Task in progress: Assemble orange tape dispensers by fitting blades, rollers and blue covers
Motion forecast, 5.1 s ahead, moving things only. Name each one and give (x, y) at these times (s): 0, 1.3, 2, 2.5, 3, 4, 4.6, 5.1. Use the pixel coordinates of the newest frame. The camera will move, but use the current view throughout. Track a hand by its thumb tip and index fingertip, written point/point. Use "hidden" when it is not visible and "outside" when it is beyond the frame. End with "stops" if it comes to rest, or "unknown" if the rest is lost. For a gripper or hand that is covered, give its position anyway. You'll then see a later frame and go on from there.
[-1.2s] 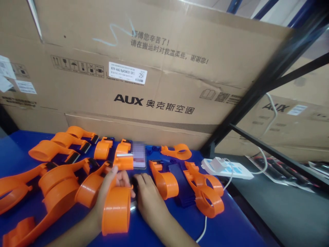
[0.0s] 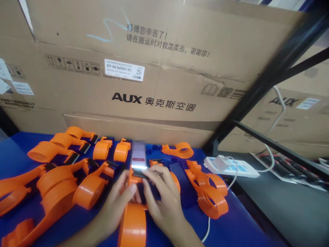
orange tape dispenser body: (133, 216) (120, 213) (123, 213) (127, 216) (128, 215) (129, 215) (130, 214) (128, 220)
metal cutter blade: (139, 167) (131, 169) (129, 168) (126, 168) (127, 169) (125, 168) (124, 168) hidden
black roller: (140, 174) (131, 173) (129, 172) (126, 173) (127, 174) (125, 174) (124, 174) (129, 181)
small blue side cover: hidden hidden (157, 147) (144, 172) (142, 174) (137, 176) (136, 175) (140, 185)
left hand: (137, 182)/(139, 178) (128, 167)/(134, 176) (132, 169)/(132, 178) (134, 172)/(132, 175) (136, 174)/(133, 176) (135, 178)/(131, 175) (135, 176)/(132, 175) (141, 194)/(132, 163)
right hand: (149, 180)/(142, 173) (151, 151)/(152, 148) (153, 148)/(155, 147) (145, 169)/(138, 160) (143, 177)/(139, 158) (141, 183)/(138, 158) (141, 185)/(137, 159) (145, 176)/(138, 160)

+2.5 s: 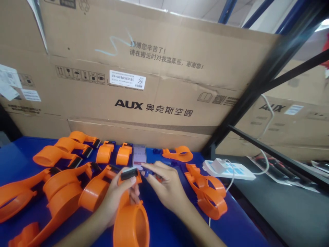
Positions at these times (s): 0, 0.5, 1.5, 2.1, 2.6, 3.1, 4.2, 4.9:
orange tape dispenser body: (131, 216) (132, 216) (133, 215) (133, 215) (131, 221) (136, 218) hidden (135, 210)
black roller: (129, 175) (130, 177) (128, 176) (127, 176) (131, 183) hidden hidden hidden
small blue side cover: (147, 174) (144, 176) (140, 177) (138, 177) (142, 187) (142, 187) hidden (126, 175)
left hand: (137, 174)/(134, 177) (138, 176)/(136, 179) (137, 180)/(134, 178) (137, 178)/(134, 178) (144, 195)/(134, 166) (146, 200)/(146, 171) unknown
right hand: (147, 171)/(141, 162) (145, 179)/(141, 161) (144, 185)/(141, 161) (143, 187)/(139, 162) (147, 177)/(140, 162) (146, 178)/(146, 169) (180, 159)/(178, 152) (187, 162)/(182, 157)

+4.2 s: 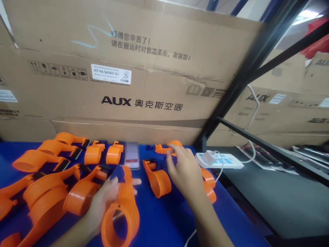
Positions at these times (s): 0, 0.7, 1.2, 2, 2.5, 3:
orange tape dispenser body: hidden (124, 209) (131, 219) (128, 185) (128, 185) (127, 182)
small blue side cover: hidden (114, 174) (115, 205) (109, 175) (112, 176) (112, 188)
dark blue cover plate: hidden (169, 165) (144, 176) (135, 177) (137, 176) (137, 176)
right hand: (169, 154)/(167, 147) (178, 156)/(174, 151) (153, 176)/(151, 167) (134, 185)/(129, 167) (136, 182)/(130, 166) (139, 188)/(134, 163)

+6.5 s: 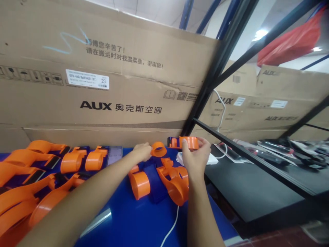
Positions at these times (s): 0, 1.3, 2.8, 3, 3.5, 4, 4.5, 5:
orange tape dispenser body: (185, 143) (151, 151) stops
orange tape dispenser body: (156, 150) hidden (78, 188) (80, 188) (82, 188) (81, 188) (82, 189) (95, 203)
metal cutter blade: (169, 142) (137, 155) (134, 154) stops
black roller: (171, 142) (140, 153) (136, 153) stops
dark blue cover plate: (178, 143) (145, 149) (142, 149) stops
metal cutter blade: hidden (90, 210) hidden hidden (90, 220) (97, 201) (103, 182) (118, 162)
right hand: (185, 139)/(199, 137) (149, 135)/(147, 133) (98, 215)/(93, 210) (101, 220)/(95, 217) (104, 213)/(106, 214) (101, 210)/(103, 212) (109, 183)/(106, 179) (125, 165)/(124, 161)

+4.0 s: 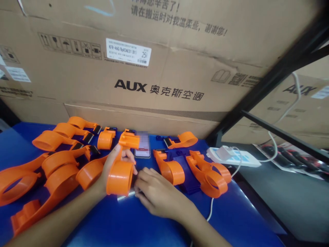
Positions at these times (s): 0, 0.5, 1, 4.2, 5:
orange tape dispenser body: (121, 169) (122, 169) (135, 185) (129, 180) (135, 191)
metal cutter blade: (135, 182) (142, 167) (158, 150) (137, 143) (142, 152)
black roller: hidden hidden hidden (154, 157) (142, 156)
left hand: (119, 143)/(132, 161) (120, 144)/(132, 158) (137, 155)/(140, 155) (131, 150)/(132, 155) (142, 159)/(141, 159)
right hand: (138, 191)/(139, 193) (148, 168)/(144, 165) (165, 154)/(163, 149) (156, 163)/(155, 157) (165, 158)/(160, 151)

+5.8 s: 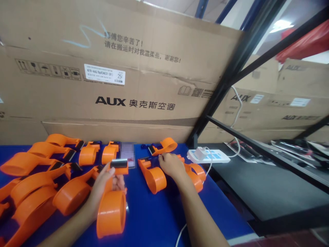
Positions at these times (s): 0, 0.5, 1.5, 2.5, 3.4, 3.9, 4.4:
orange tape dispenser body: (113, 202) (112, 202) (113, 201) (113, 202) (118, 205) (122, 209) (122, 211)
metal cutter blade: (120, 160) (119, 159) (120, 160) (118, 159) (118, 161) (115, 167) (114, 167)
black roller: (119, 164) (119, 164) (119, 164) (118, 164) (118, 165) (116, 172) (115, 172)
small blue side cover: hidden hidden hidden (135, 165) (133, 164) (126, 173) (125, 174)
left hand: (118, 166)/(119, 170) (118, 166)/(118, 169) (119, 166)/(118, 168) (119, 167)/(120, 169) (123, 170)/(121, 166) stops
right hand: (160, 155)/(161, 159) (157, 153)/(160, 158) (153, 157)/(155, 163) (140, 167)/(135, 162) (135, 168)/(138, 160) (131, 175)/(124, 165) (130, 177)/(123, 163)

